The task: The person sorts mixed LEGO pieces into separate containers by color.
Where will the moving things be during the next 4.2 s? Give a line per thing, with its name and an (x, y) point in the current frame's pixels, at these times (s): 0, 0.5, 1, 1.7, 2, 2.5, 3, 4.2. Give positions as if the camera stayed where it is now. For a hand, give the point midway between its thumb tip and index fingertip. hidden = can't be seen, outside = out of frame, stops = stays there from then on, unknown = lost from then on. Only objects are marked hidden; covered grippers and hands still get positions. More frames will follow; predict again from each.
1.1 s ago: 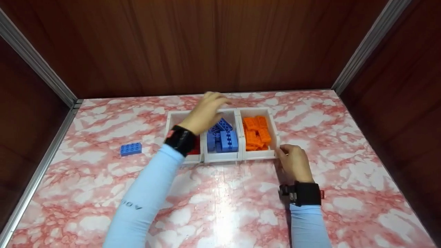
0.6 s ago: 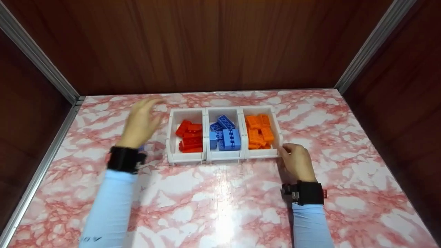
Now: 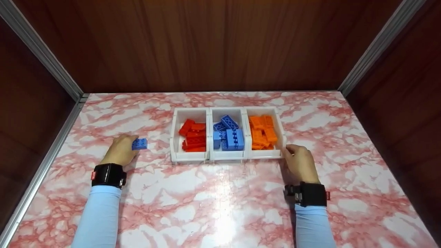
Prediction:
blue LEGO brick: (139, 144) (142, 142) (168, 122) (232, 123) (233, 127) hidden hidden hidden
left hand: (142, 140) (145, 140) (173, 120) (235, 120) (236, 126) (230, 124) (230, 119) unknown

